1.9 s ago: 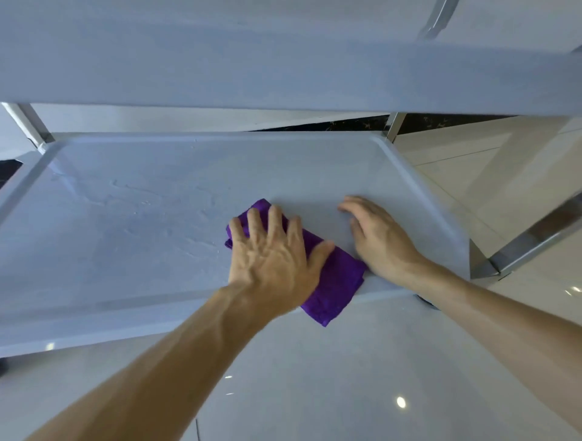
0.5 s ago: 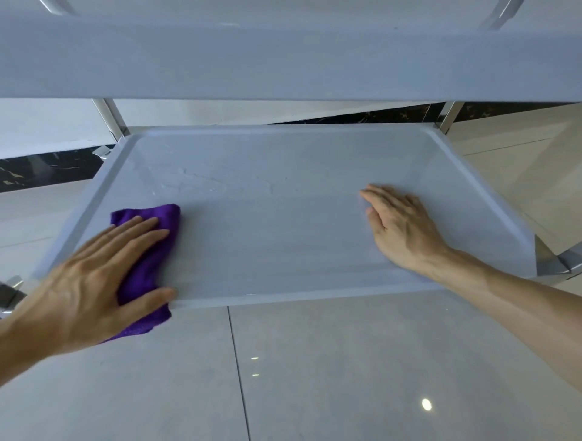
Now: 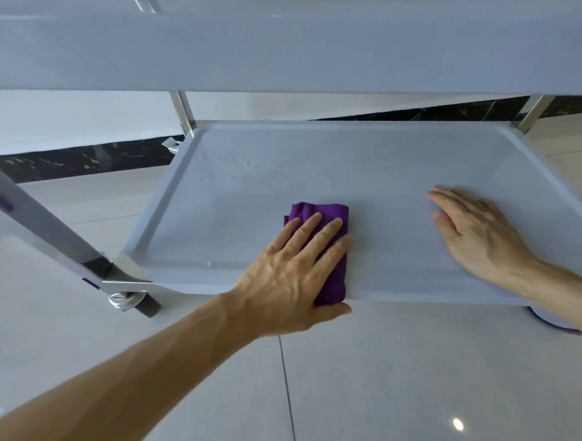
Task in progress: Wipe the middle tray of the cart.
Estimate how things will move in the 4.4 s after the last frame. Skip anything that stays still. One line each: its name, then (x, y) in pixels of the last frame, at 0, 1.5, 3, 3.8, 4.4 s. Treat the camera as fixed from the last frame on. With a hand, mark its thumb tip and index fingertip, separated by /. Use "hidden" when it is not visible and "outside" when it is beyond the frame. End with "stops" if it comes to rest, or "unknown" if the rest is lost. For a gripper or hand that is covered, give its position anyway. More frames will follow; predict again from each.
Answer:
purple cleaning cloth: (318, 250) (192, 203) (337, 172) (381, 202) (417, 176)
left hand: (342, 306)/(334, 238) (210, 183)/(202, 158) (345, 157)/(352, 141) (315, 166)/(319, 150) (301, 172)/(307, 159)
right hand: (440, 216)/(433, 195) (404, 205)/(405, 186) (403, 224)/(402, 200) (415, 177)/(417, 173) (395, 174)/(415, 155)

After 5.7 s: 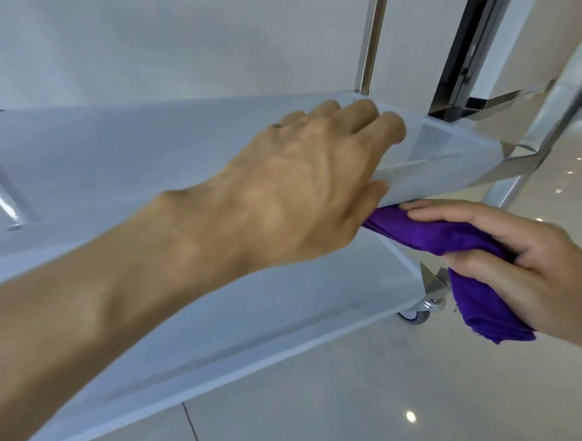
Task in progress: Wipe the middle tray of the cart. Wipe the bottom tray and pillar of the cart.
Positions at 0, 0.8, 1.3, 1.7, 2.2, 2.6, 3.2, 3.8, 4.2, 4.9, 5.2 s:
purple cleaning cloth: (459, 259) outside outside outside hidden hidden hidden hidden hidden outside hidden
three-tier steel cart: (218, 191) (306, 126) (283, 132) (362, 174) (315, 306) hidden hidden hidden hidden hidden hidden
left hand: (380, 178)/(384, 132) (359, 199)/(359, 163) (305, 217)/(325, 163) (473, 251)/(442, 193) unknown
right hand: (442, 257)/(412, 221) outside outside outside unknown

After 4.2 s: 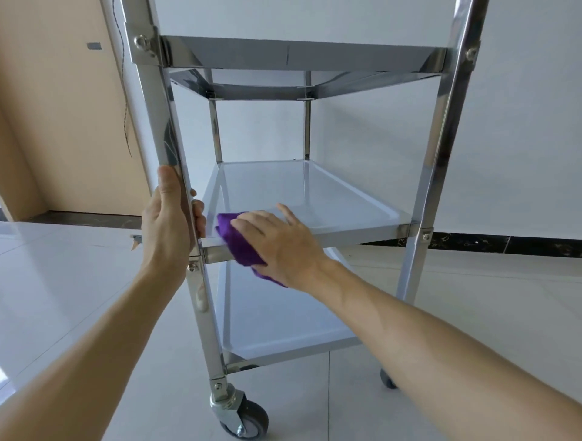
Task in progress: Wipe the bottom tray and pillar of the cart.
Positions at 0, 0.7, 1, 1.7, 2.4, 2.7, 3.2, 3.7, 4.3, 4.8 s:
purple cleaning cloth: (241, 243) (376, 238) (373, 153) (158, 70) (170, 52) (164, 42) (364, 58) (565, 4) (416, 238) (420, 133)
three-tier steel cart: (296, 205) (295, 203) (289, 185) (273, 172) (267, 184) (264, 190) (270, 188) (270, 188) (293, 186) (302, 186)
left hand: (160, 162)/(190, 196) (178, 158)/(198, 171) (173, 101)/(159, 54) (110, 81)/(71, 8) (78, 85)/(49, 23) (72, 84)/(37, 21) (62, 47)/outside (413, 78)/(434, 17) (367, 81)/(401, 35) (357, 87)/(402, 28)
right hand: (255, 262)/(238, 219) (365, 245)/(361, 206) (360, 135)/(368, 105) (164, 76)/outside (199, 73)/outside (213, 61)/outside (353, 64)/outside outside (400, 225)/(416, 199) (413, 110)/(435, 94)

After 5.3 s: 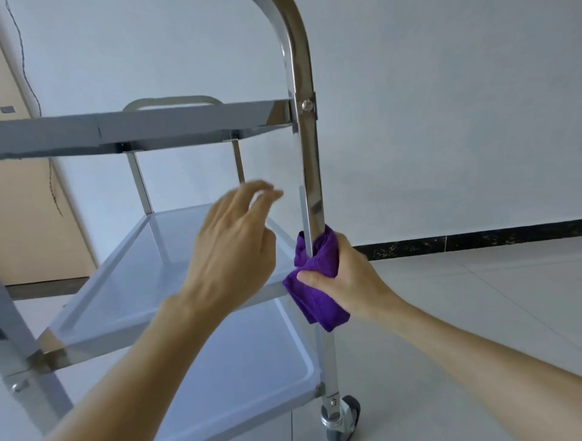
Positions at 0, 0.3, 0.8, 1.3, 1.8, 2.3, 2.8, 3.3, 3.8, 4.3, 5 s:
purple cleaning cloth: (316, 277) (321, 293) (316, 309) (317, 353) (328, 402) (354, 406) (266, 372) (263, 405) outside (53, 437) outside
three-tier steel cart: (186, 264) (180, 269) (184, 272) (198, 274) (197, 278) (185, 285) stops
left hand: (255, 226)/(276, 192) (248, 285)/(259, 270) (247, 292)/(255, 278) (247, 289)/(255, 276) (251, 295)/(259, 277) (213, 387)/(234, 374) outside/(209, 406) outside outside outside/(10, 357) outside
right hand: (297, 273)/(312, 237) (299, 297)/(316, 258) (296, 304)/(317, 274) (303, 340)/(319, 319) (317, 388)/(320, 358) (335, 412)/(339, 383) (273, 406)/(265, 356) (272, 439)/(262, 380) outside/(134, 430) (34, 422)/(51, 394) outside/(132, 438)

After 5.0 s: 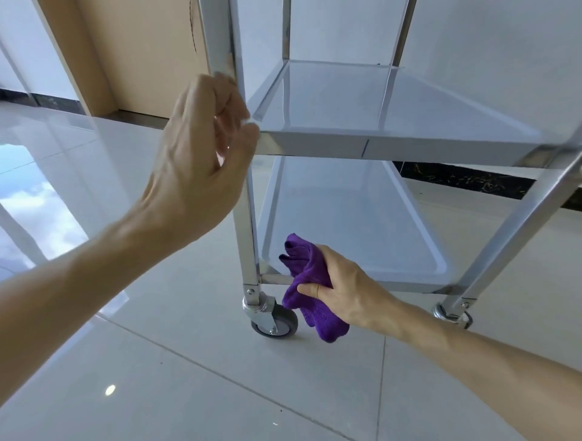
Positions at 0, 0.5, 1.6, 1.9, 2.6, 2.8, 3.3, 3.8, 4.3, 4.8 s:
purple cleaning cloth: (311, 286) outside (419, 70) (350, 72) (275, 97) (279, 101) (281, 115) (263, 133) hidden outside
three-tier steel cart: (373, 123) (373, 123) (253, 97) (236, 88) (238, 70) (243, 71) (273, 78) (328, 83) (347, 62) (343, 50)
left hand: (241, 129)/(242, 119) (502, 140)/(498, 109) (274, 130)/(278, 132) outside/(209, 6) outside outside outside outside outside outside
right hand: (295, 284)/(296, 248) outside (407, 38)/outside (334, 57)/(337, 1) (253, 79)/(267, 85) (256, 81)/(273, 86) (254, 94)/(276, 92) (241, 119)/(265, 112) unknown

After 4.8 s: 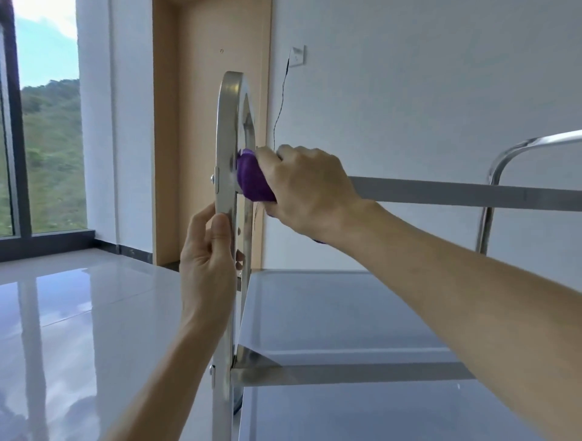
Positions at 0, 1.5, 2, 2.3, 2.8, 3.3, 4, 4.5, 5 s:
purple cleaning cloth: (255, 177) (402, 187) (490, 192) (467, 188) (484, 189) (483, 188) (501, 190) outside outside
three-tier steel cart: (396, 314) (407, 315) (409, 315) (403, 311) (394, 317) (390, 311) (400, 309) (387, 307) (387, 308)
left hand: (221, 214)/(233, 201) (296, 162)/(309, 146) (353, 176)/(349, 182) (339, 166)/(340, 185) (282, 166)/(295, 181) (454, 177)/(450, 195) (438, 173)/(430, 191) (387, 173)/(385, 188) (544, 207)/(524, 184)
right hand: (263, 192)/(260, 150) (411, 198)/(413, 175) (493, 210)/(497, 181) (470, 199)/(483, 179) (493, 201)/(504, 175) (488, 188)/(505, 180) (511, 195)/(528, 181) outside outside

